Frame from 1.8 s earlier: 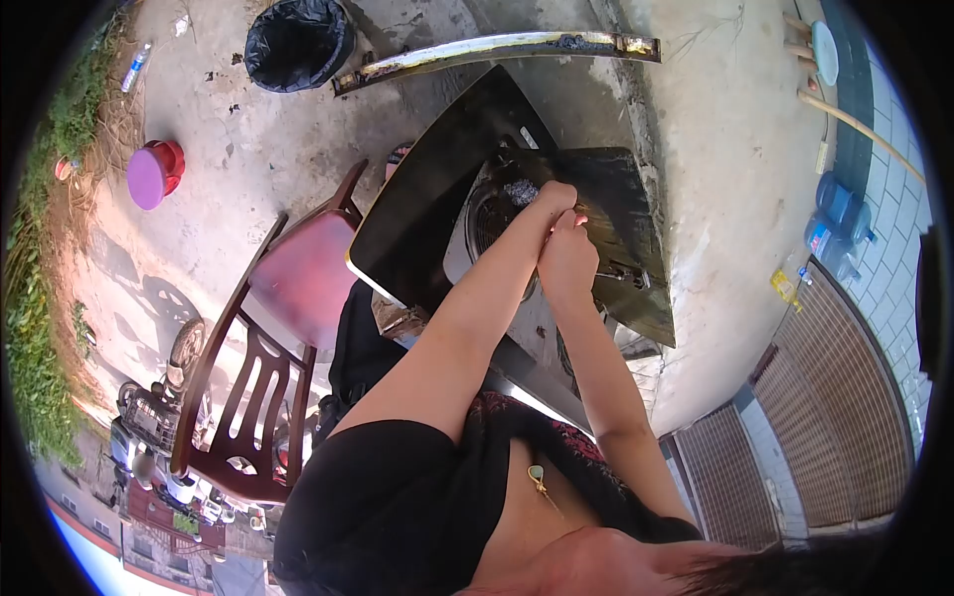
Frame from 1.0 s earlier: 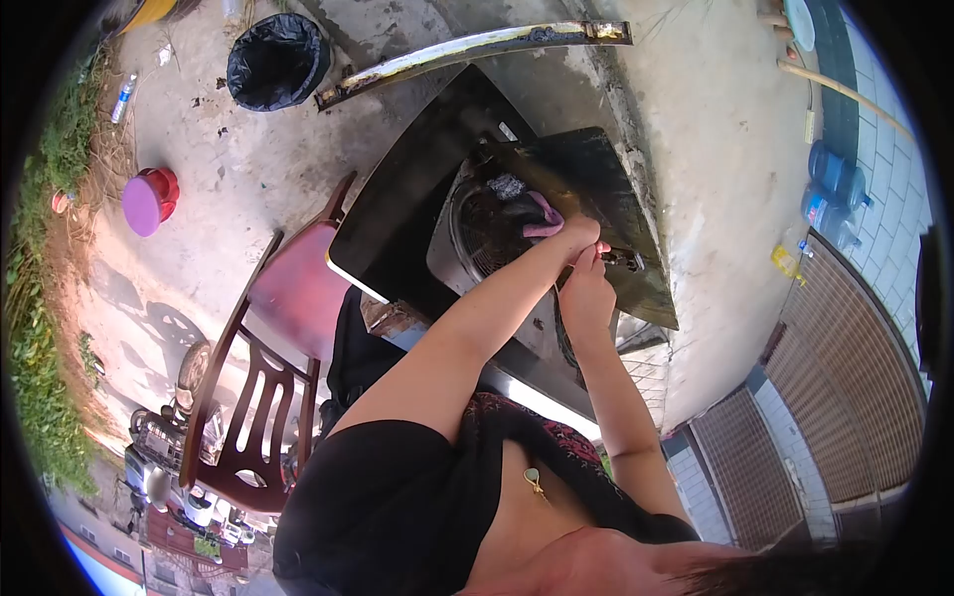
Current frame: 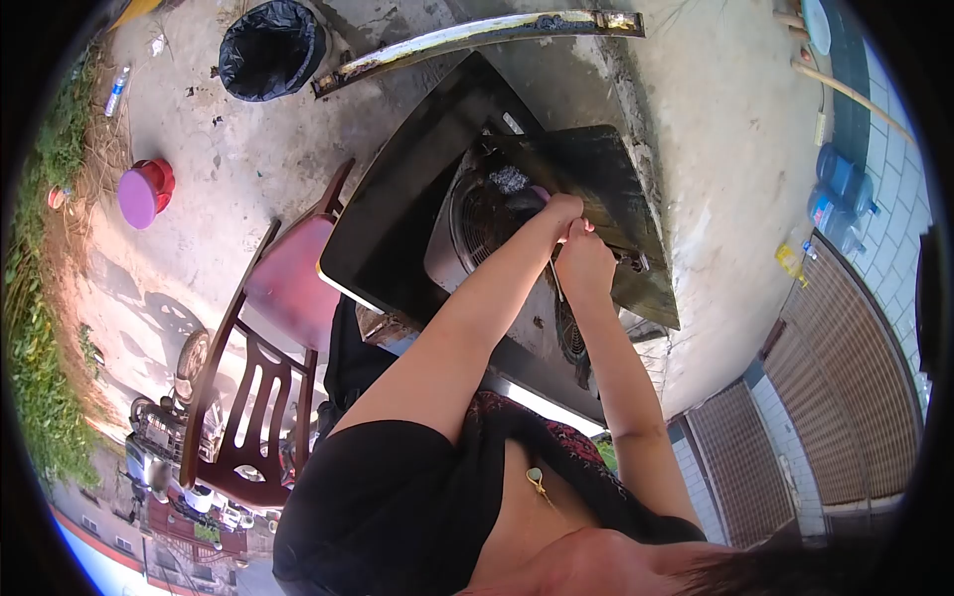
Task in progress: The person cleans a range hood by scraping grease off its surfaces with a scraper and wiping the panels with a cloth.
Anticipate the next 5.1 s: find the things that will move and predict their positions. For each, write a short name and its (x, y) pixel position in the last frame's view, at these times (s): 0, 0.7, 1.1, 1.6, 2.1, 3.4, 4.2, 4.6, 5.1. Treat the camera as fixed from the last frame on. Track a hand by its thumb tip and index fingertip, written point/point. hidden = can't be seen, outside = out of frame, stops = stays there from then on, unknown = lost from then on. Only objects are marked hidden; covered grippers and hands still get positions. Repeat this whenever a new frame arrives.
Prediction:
metal scraper with wooden handle: (574, 228) (598, 233) (560, 217) (602, 236) (558, 219) (551, 217) (570, 229) (558, 222) (591, 246)
left hand: (572, 204)/(580, 208) (598, 209)/(607, 210) (563, 193)/(570, 199) (599, 205)/(606, 203) (564, 206)/(568, 203) (551, 194)/(563, 199) (575, 216)/(578, 211) (563, 209)/(568, 206) (597, 220)/(602, 216)
right hand: (572, 242)/(577, 233) (597, 244)/(604, 233) (561, 223)/(565, 215) (600, 240)/(607, 223) (553, 223)/(564, 216) (546, 225)/(557, 215) (566, 249)/(579, 234) (551, 231)/(563, 215) (587, 264)/(601, 250)

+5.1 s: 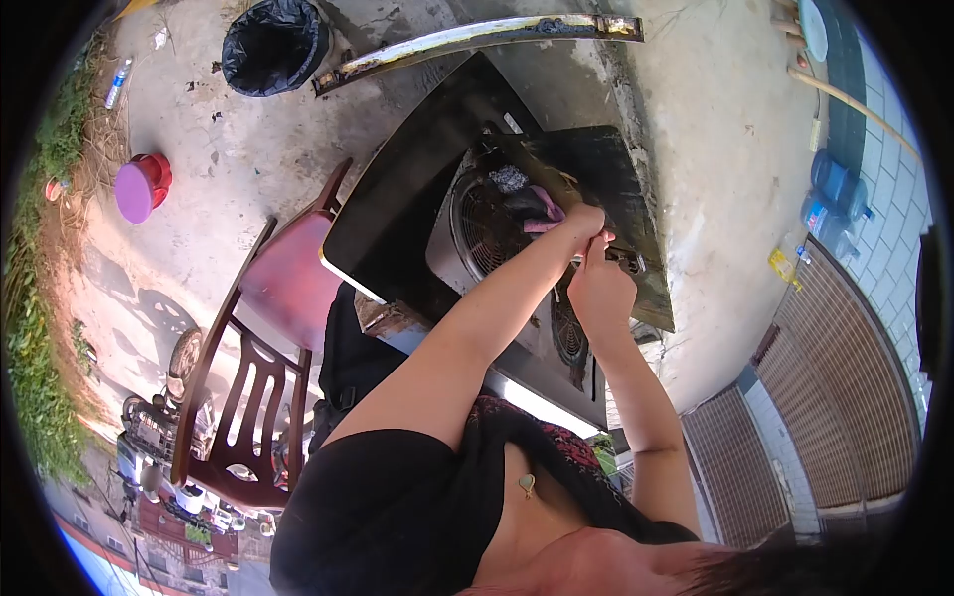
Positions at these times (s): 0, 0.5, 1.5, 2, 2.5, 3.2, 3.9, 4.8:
metal scraper with wooden handle: (590, 244) (575, 235) (597, 241) (577, 226) (574, 227) (536, 195) (593, 290) (636, 417)
left hand: (596, 219)/(600, 216) (581, 223)/(584, 220) (586, 208)/(588, 204) (571, 197)/(580, 202) (554, 191)/(549, 182) (530, 165)/(539, 170) (606, 230)/(610, 218) (629, 388)/(636, 378)
right hand: (587, 262)/(600, 248) (571, 249)/(583, 236) (595, 242)/(598, 224) (575, 228)/(582, 214) (573, 228)/(581, 206) (533, 197)/(539, 185) (630, 346)/(625, 321) (633, 458)/(637, 434)

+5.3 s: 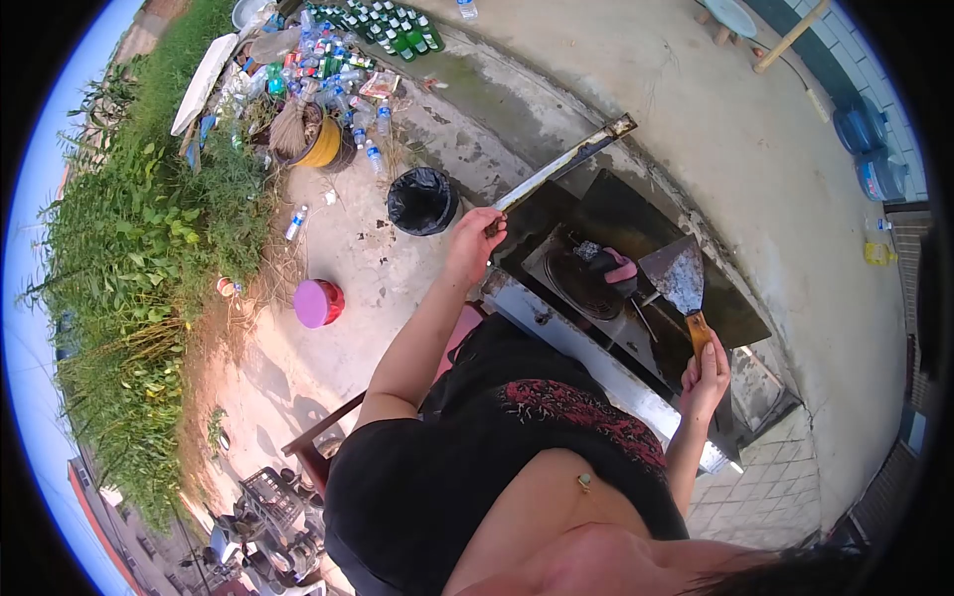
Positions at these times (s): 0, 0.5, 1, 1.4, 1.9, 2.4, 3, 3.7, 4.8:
metal scraper with wooden handle: (683, 289) (668, 271) (709, 321) (689, 313) (676, 284) (728, 296) (722, 281) (713, 269) (676, 240)
left hand: (487, 215)/(493, 212) (367, 162)/(365, 164) (525, 203)/(527, 187) (656, 299)/(653, 285) (673, 274)/(668, 251) (639, 217)/(638, 197) (645, 222)/(644, 204) stops
right hand: (710, 341)/(706, 326) (694, 328)/(693, 314) (706, 353)/(714, 344) (693, 332)/(696, 325) (673, 318)/(675, 311) (724, 299)/(728, 315) (720, 284)/(724, 299) (712, 272)/(717, 290) (676, 240)/(681, 257)

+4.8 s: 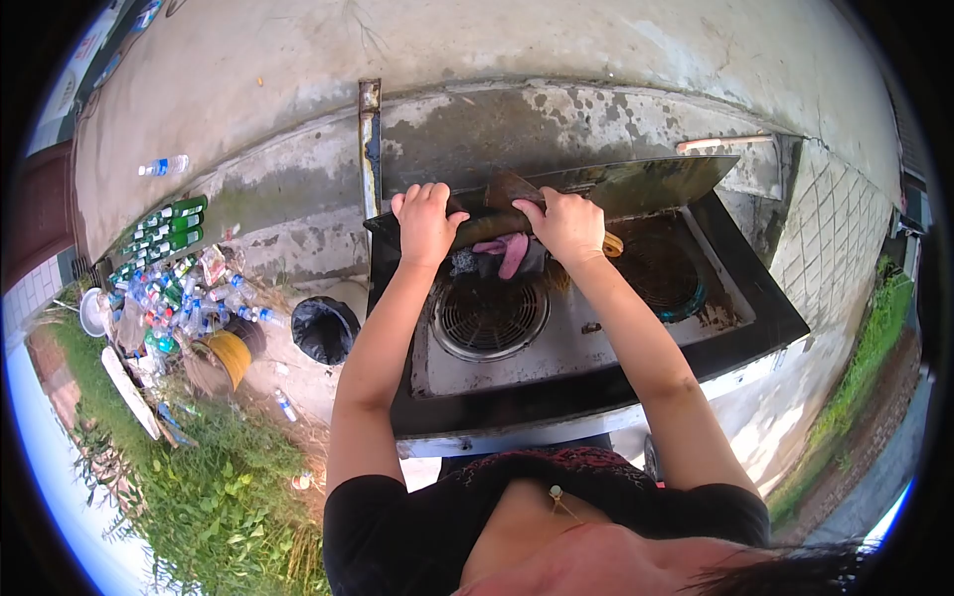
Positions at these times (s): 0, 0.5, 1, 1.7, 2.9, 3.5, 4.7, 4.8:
metal scraper with wooden handle: (520, 200) (538, 233) (514, 221) (516, 213) (513, 212) (489, 242) (485, 218) (494, 233)
left hand: (464, 217)/(444, 205) (441, 224)/(429, 204) (497, 217)/(507, 225) (500, 202)/(509, 209) (497, 199)/(500, 202) (471, 231)/(477, 238) (466, 209)/(472, 210) (477, 220)/(482, 222)
right hand: (520, 203)/(549, 209) (531, 241)/(535, 253) (508, 227)/(506, 242) (508, 217)/(506, 228) (505, 218)/(507, 238) (481, 249)/(479, 260) (479, 230)/(477, 241) (487, 240)/(483, 250)

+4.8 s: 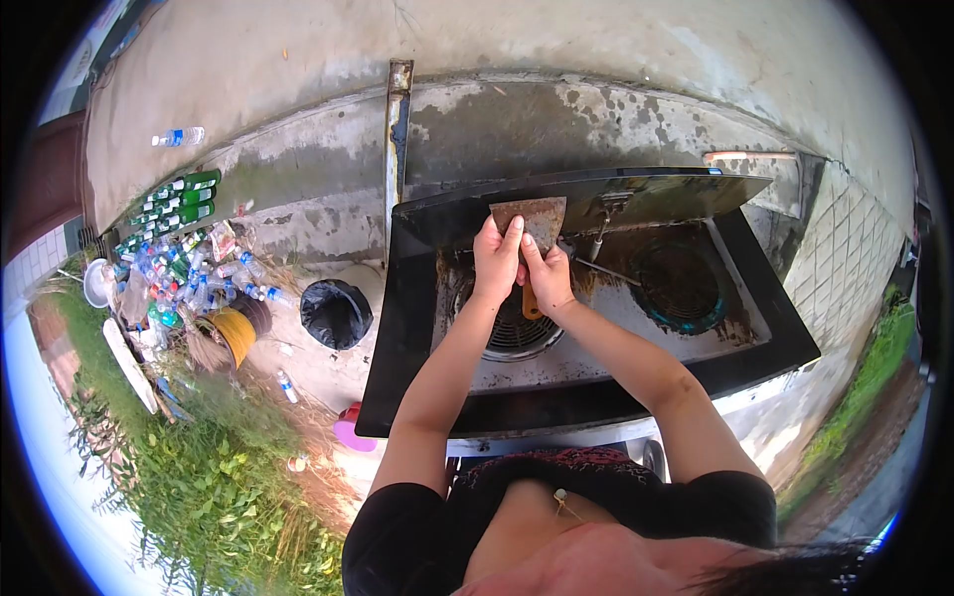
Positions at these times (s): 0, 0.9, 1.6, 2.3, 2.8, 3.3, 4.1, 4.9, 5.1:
metal scraper with wooden handle: (531, 229) (554, 244) (564, 230) (557, 245) (563, 240) (565, 237) (553, 248) (561, 259) (564, 257)
left hand: (515, 215)/(519, 217) (544, 233)/(545, 236) (552, 215)/(554, 216) (546, 231)/(547, 237) (553, 223)/(552, 225) (554, 222)/(553, 222) (543, 228)/(535, 227) (548, 241)/(548, 251) (551, 235)/(550, 250)
right hand: (522, 236)/(517, 246) (548, 249)/(546, 268) (554, 237)/(555, 253) (549, 249)/(547, 267) (554, 245)/(553, 266) (555, 242)/(555, 263) (543, 248)/(549, 269) stops

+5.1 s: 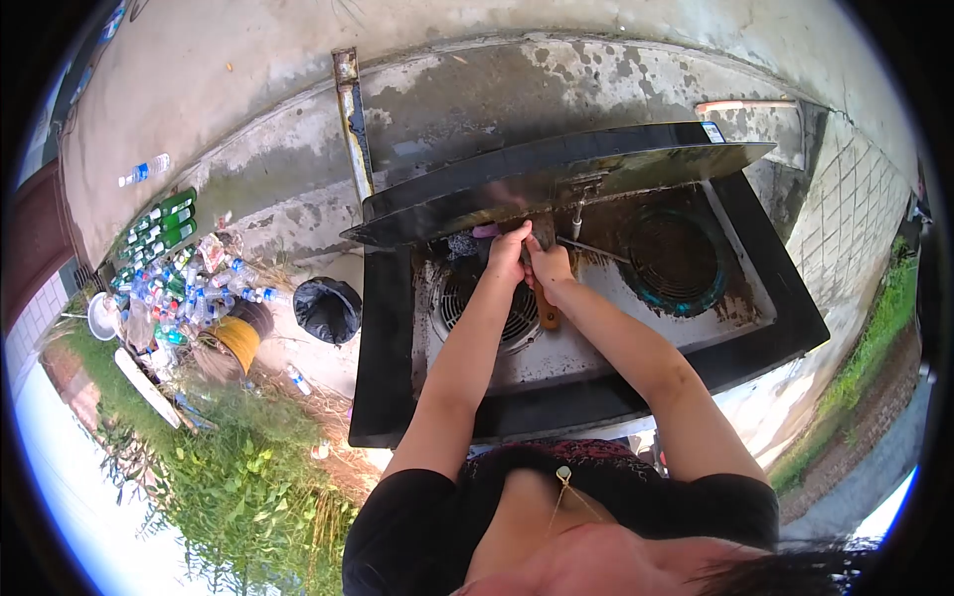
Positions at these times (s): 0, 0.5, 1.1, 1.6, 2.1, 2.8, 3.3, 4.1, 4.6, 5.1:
metal scraper with wooden handle: (541, 241) (533, 239) (532, 238) (516, 232) (509, 242) (561, 245) (591, 225) (524, 232) (522, 236) (572, 227)
left hand: (524, 218)/(526, 234) (522, 216)/(519, 222) (520, 220)/(519, 230) (505, 217)/(503, 221) (497, 221)/(495, 230) (542, 243)/(546, 251) (366, 416)/(332, 432) (364, 428)/(340, 440) stops
right hand: (525, 234)/(531, 261) (522, 232)/(530, 258) (520, 235)/(522, 260) (509, 237)/(509, 263) (497, 238)/(500, 268) (564, 293)/(566, 272) (618, 265)/(615, 239) (559, 266)/(546, 243) (556, 262)/(540, 240) (605, 263)/(595, 236)

